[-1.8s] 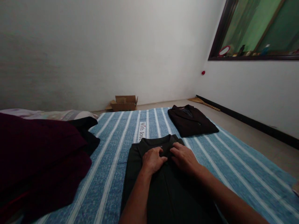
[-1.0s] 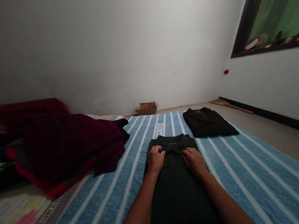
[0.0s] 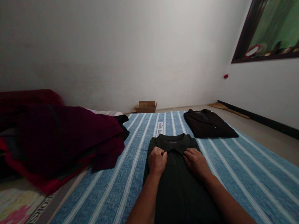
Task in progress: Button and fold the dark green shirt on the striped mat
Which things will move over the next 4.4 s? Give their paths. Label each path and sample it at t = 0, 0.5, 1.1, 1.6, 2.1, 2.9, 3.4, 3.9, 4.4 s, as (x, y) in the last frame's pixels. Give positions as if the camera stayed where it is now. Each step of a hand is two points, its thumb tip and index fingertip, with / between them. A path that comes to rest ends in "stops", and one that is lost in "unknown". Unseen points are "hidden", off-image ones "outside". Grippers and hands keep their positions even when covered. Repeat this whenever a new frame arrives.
left hand: (164, 153)/(165, 155) (163, 153)/(165, 153) (163, 154)/(165, 152) (163, 154)/(160, 145) (164, 152)/(156, 139) stops

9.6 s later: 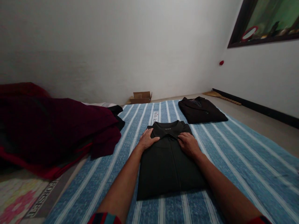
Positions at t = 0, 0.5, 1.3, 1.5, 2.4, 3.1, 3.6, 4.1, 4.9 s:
left hand: (158, 138)/(153, 129) (160, 138)/(154, 129) (157, 135)/(156, 130) (156, 135)/(155, 129) (155, 135)/(153, 130) (143, 130)/(143, 129) (147, 134)/(144, 137) (151, 135)/(145, 139) (151, 135)/(145, 139)
right hand: (179, 140)/(177, 139) (179, 139)/(178, 139) (179, 140)/(177, 139) (179, 139)/(177, 138) (178, 139)/(176, 138) (179, 140)/(176, 139) (179, 139)/(176, 138) (178, 138)/(176, 138) (183, 135)/(182, 132)

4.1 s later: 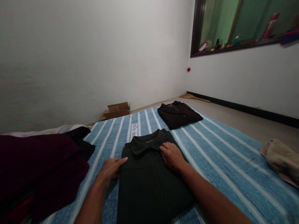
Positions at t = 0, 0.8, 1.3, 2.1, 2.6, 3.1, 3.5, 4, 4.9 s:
right hand: (162, 152)/(161, 153) (167, 147)/(166, 143) (166, 149)/(166, 146) stops

